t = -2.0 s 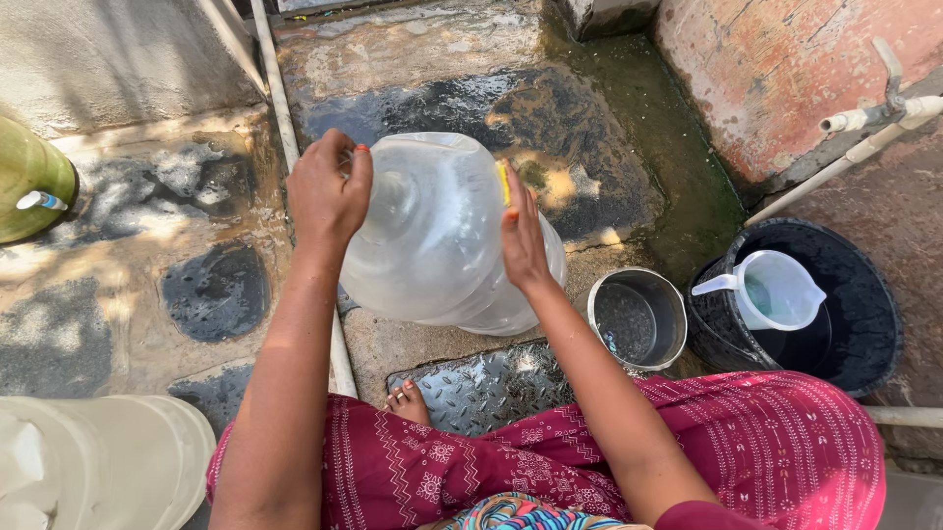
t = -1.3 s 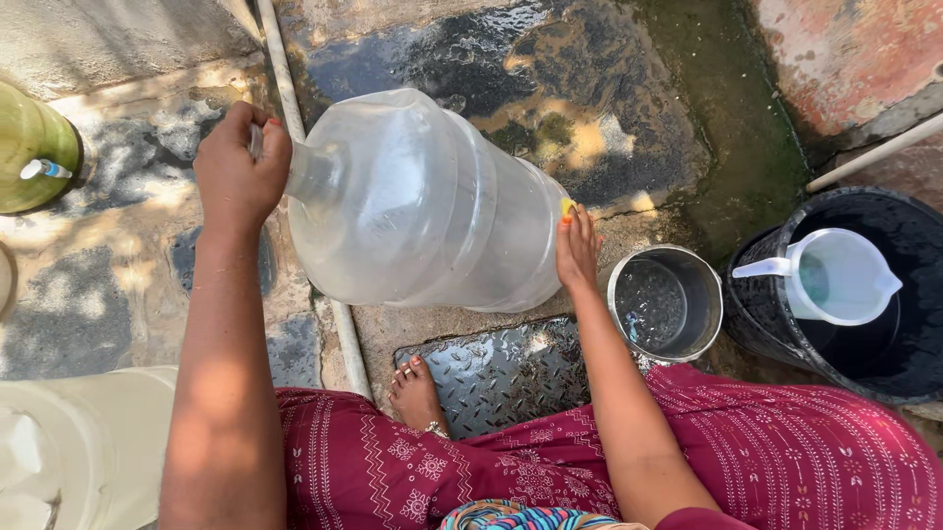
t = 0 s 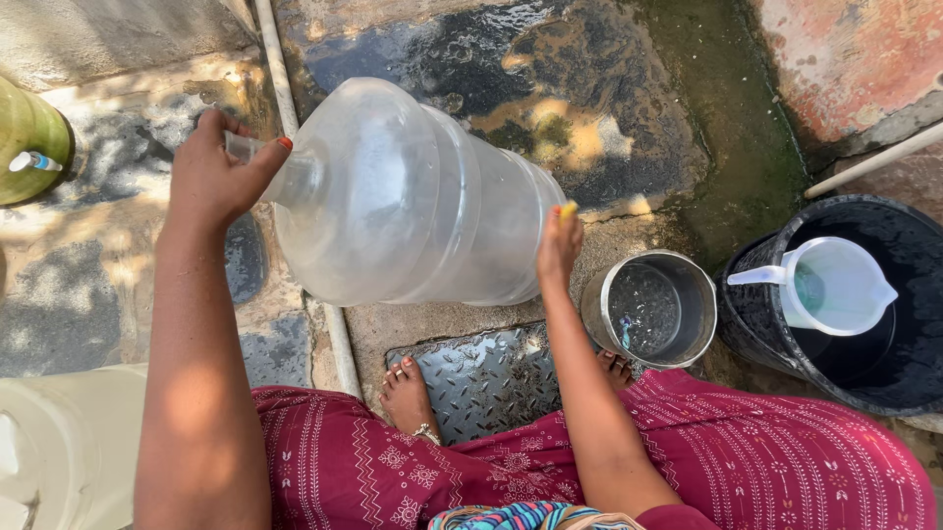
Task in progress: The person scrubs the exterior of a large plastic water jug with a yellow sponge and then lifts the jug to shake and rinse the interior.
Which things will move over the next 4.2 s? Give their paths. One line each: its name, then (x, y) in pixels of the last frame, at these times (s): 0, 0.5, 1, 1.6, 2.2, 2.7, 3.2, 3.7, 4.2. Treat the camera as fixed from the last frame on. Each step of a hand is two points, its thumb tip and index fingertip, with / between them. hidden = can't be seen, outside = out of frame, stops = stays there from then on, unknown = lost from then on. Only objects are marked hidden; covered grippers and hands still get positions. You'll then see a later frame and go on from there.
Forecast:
large clear plastic water jug: (413, 199) (410, 198) (408, 205) (405, 201) (406, 212) (413, 229) (382, 231) (394, 240) (364, 250)
yellow sponge: (569, 212) (545, 199) (512, 191) (513, 225) (405, 281) (409, 171) (399, 216) (564, 235) (509, 240)
left hand: (285, 148)/(242, 138) (281, 148)/(254, 142) (295, 157)/(267, 141) (295, 147)/(265, 134) (302, 147)/(275, 138) (340, 136)/(315, 143) (292, 171)/(268, 165) (233, 210)/(226, 202) (270, 173)/(238, 178)
right hand: (554, 207)/(567, 201) (541, 210)/(551, 176) (525, 215)/(531, 180) (495, 253)/(530, 208) (378, 335)/(397, 259) (346, 253)/(384, 165) (378, 303)/(391, 212) (546, 236)/(569, 229) (464, 254)/(501, 235)

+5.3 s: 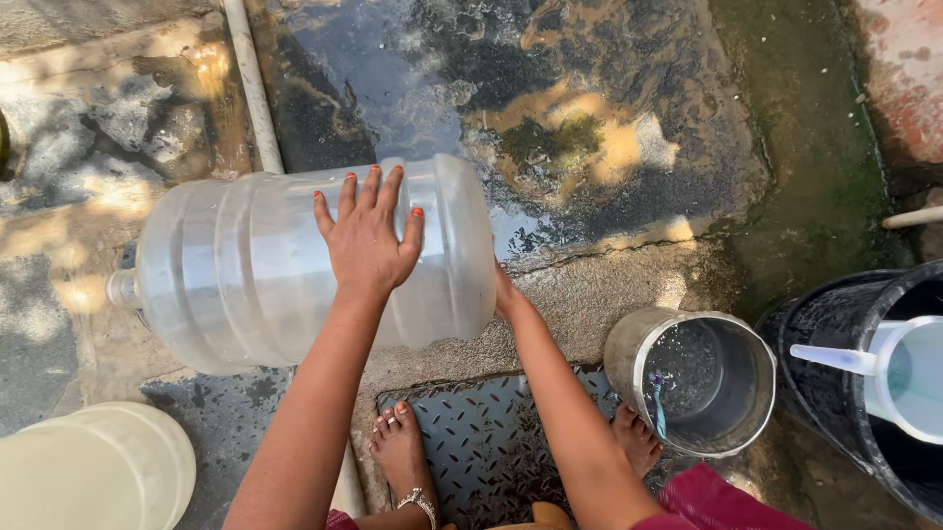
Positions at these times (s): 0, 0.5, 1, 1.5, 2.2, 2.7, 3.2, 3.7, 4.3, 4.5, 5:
large clear plastic water jug: (312, 265) (315, 250) (317, 241) (313, 248) (312, 232) (312, 290) (330, 325) (335, 310) (327, 271) (322, 267) (333, 246)
yellow sponge: hidden hidden (487, 201) (497, 245) (469, 201) (447, 242) (471, 282) (452, 217) (450, 339) (455, 232) (487, 263)
left hand: (415, 213)/(394, 168) (408, 193)/(391, 154) (411, 194)/(394, 154) (406, 173)/(392, 145) (408, 156)/(395, 131) (397, 213)/(395, 186) (434, 297)/(423, 253) (434, 332)/(401, 282) (422, 228)/(411, 191) (426, 228)/(412, 192) (427, 205)/(418, 172)
right hand: (491, 235)/(470, 227) (512, 231)/(468, 232) (544, 215)/(473, 204) (551, 263)/(497, 233) (458, 242)/(469, 191) (434, 284)/(426, 239) (448, 323)/(453, 277) (461, 233)/(456, 208) (432, 371)/(416, 341) (473, 246)/(455, 229) (489, 298)/(477, 264)

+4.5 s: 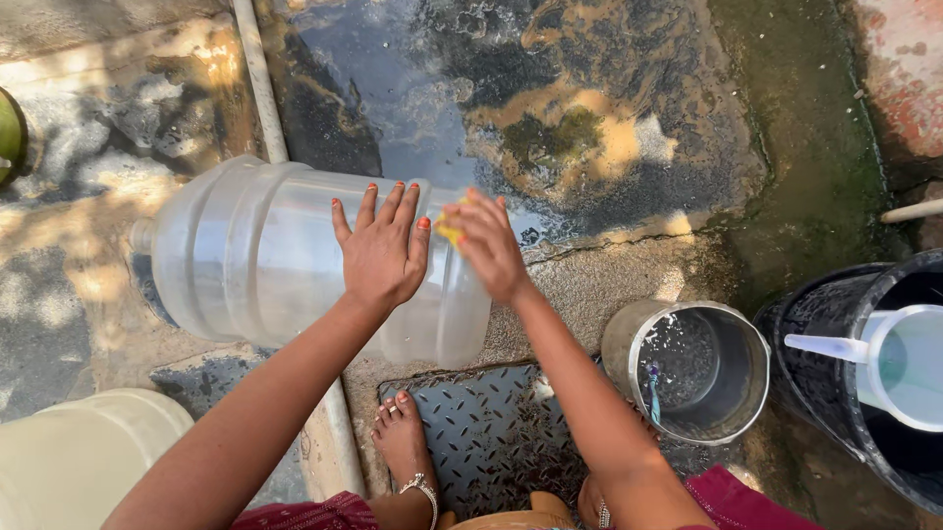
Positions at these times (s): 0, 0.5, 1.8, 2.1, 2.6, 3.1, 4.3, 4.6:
large clear plastic water jug: (317, 261) (329, 241) (370, 149) (366, 150) (370, 158) (344, 188) (399, 274) (417, 299)
yellow sponge: (451, 230) (482, 261) (420, 266) (448, 255) (491, 239) (500, 258) (557, 231) (469, 242)
left hand: (421, 225)/(409, 189) (423, 202)/(416, 169) (418, 190)/(433, 152) (413, 193)/(428, 158) (421, 186)/(437, 157) (437, 168)/(437, 142) (434, 184)/(420, 160) (346, 255)/(318, 244)
right hand: (469, 245)/(451, 227) (482, 297)/(471, 262) (409, 316)/(398, 267) (535, 204)/(495, 205) (460, 282)/(487, 229) (539, 286)/(501, 245) (531, 257)/(575, 199) (437, 288)/(456, 223)

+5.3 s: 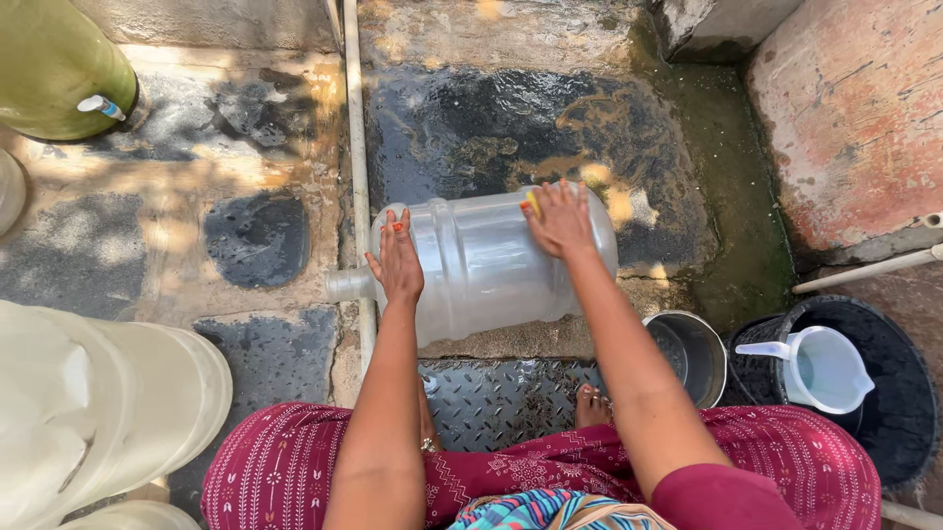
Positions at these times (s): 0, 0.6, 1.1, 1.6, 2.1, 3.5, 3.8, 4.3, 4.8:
large clear plastic water jug: (489, 265) (495, 262) (501, 253) (506, 250) (490, 241) (505, 250) (504, 256) (508, 252) (515, 246)
yellow sponge: (532, 203) (569, 249) (443, 219) (449, 240) (617, 247) (451, 261) (596, 244) (568, 225) (559, 214)
left hand: (403, 227)/(408, 208) (423, 236)/(412, 204) (400, 218)/(415, 201) (396, 215)/(404, 199) (425, 253)/(368, 246) (415, 223)/(397, 210) (417, 222)/(398, 209) stops
right hand: (524, 204)/(538, 186) (537, 272)/(566, 233) (433, 249)/(428, 221) (434, 287)/(428, 248) (601, 241)/(606, 242) (432, 305)/(441, 265) (563, 262)/(602, 237) (528, 251)/(558, 222) (431, 182)/(439, 184)

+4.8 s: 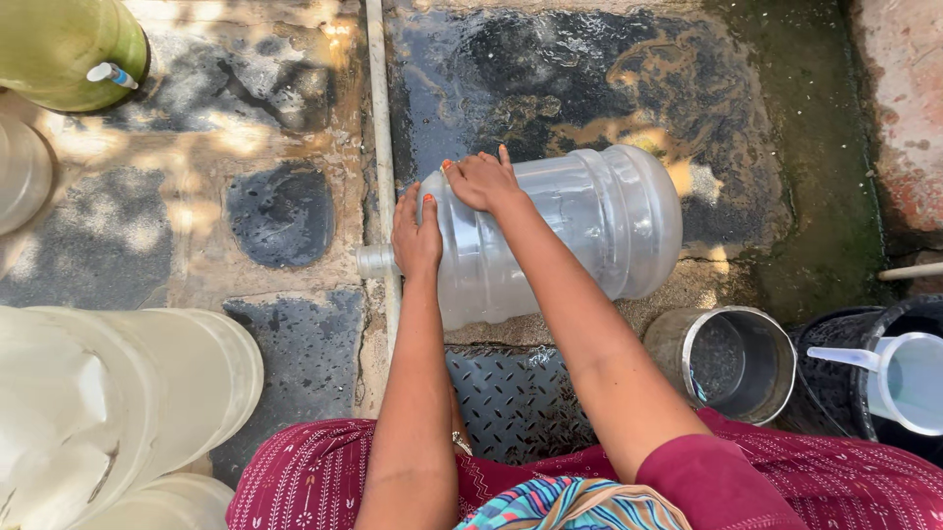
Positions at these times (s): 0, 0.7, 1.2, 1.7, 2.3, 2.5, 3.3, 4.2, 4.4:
large clear plastic water jug: (542, 236) (536, 233) (523, 237) (521, 258) (528, 249) (527, 248) (527, 237) (532, 249) (539, 251)
yellow sponge: (596, 202) (581, 183) (660, 221) (614, 222) (545, 224) (642, 220) (674, 248) (475, 208) (423, 198)
left hand: (427, 201)/(414, 185) (429, 197)/(410, 175) (416, 211)/(386, 186) (422, 225)/(382, 230) (427, 216)/(396, 207) (428, 212)/(396, 204) (407, 241)/(385, 220) (413, 220)/(404, 202) (392, 215)/(405, 202)
right hand: (446, 161)/(456, 160) (537, 199)/(566, 168) (622, 242)/(669, 215) (640, 204)/(673, 209) (505, 262)/(542, 213) (596, 236)/(648, 203) (664, 235)/(664, 243) (427, 173)/(429, 173) (423, 224)/(412, 208)

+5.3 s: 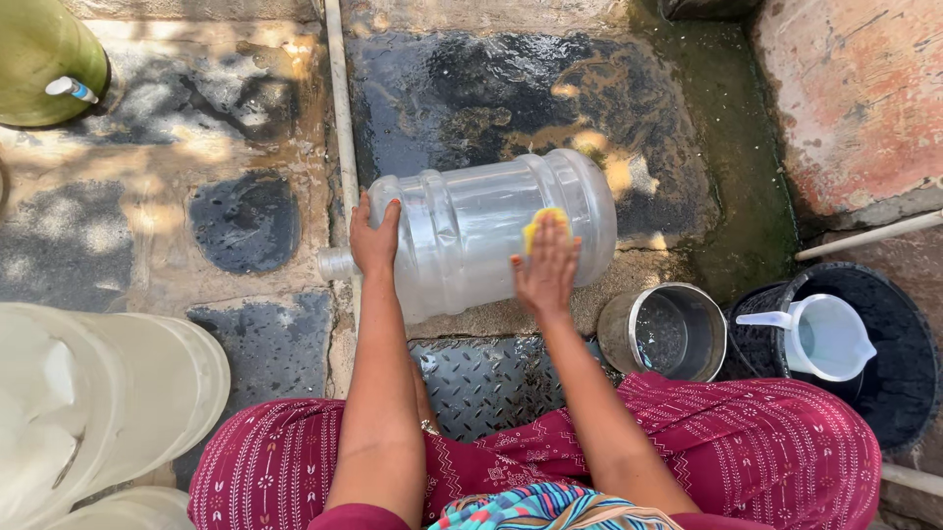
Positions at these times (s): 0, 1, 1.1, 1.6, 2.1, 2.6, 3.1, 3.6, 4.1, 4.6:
large clear plastic water jug: (483, 236) (481, 236) (480, 235) (485, 230) (478, 215) (478, 237) (484, 231) (491, 233) (499, 227) (486, 234)
yellow sponge: (545, 228) (424, 220) (462, 209) (425, 249) (615, 206) (565, 185) (566, 192) (426, 182) (437, 277) (476, 215)
left hand: (398, 203)/(363, 191) (388, 206)/(353, 215) (389, 206)/(352, 213) (393, 200)/(356, 206) (344, 212)/(354, 208) (384, 205)/(352, 201) (389, 200)/(359, 195) (398, 202)/(369, 192) (387, 194)/(374, 185) (378, 197)/(365, 191)
right hand: (516, 251)/(547, 219) (409, 256)/(423, 210) (437, 250)/(461, 202) (397, 308)/(416, 250) (614, 204)/(612, 208) (531, 196)/(561, 180) (541, 207)/(562, 189) (431, 190)/(426, 175) (436, 308)/(418, 276) (432, 254)/(469, 206)

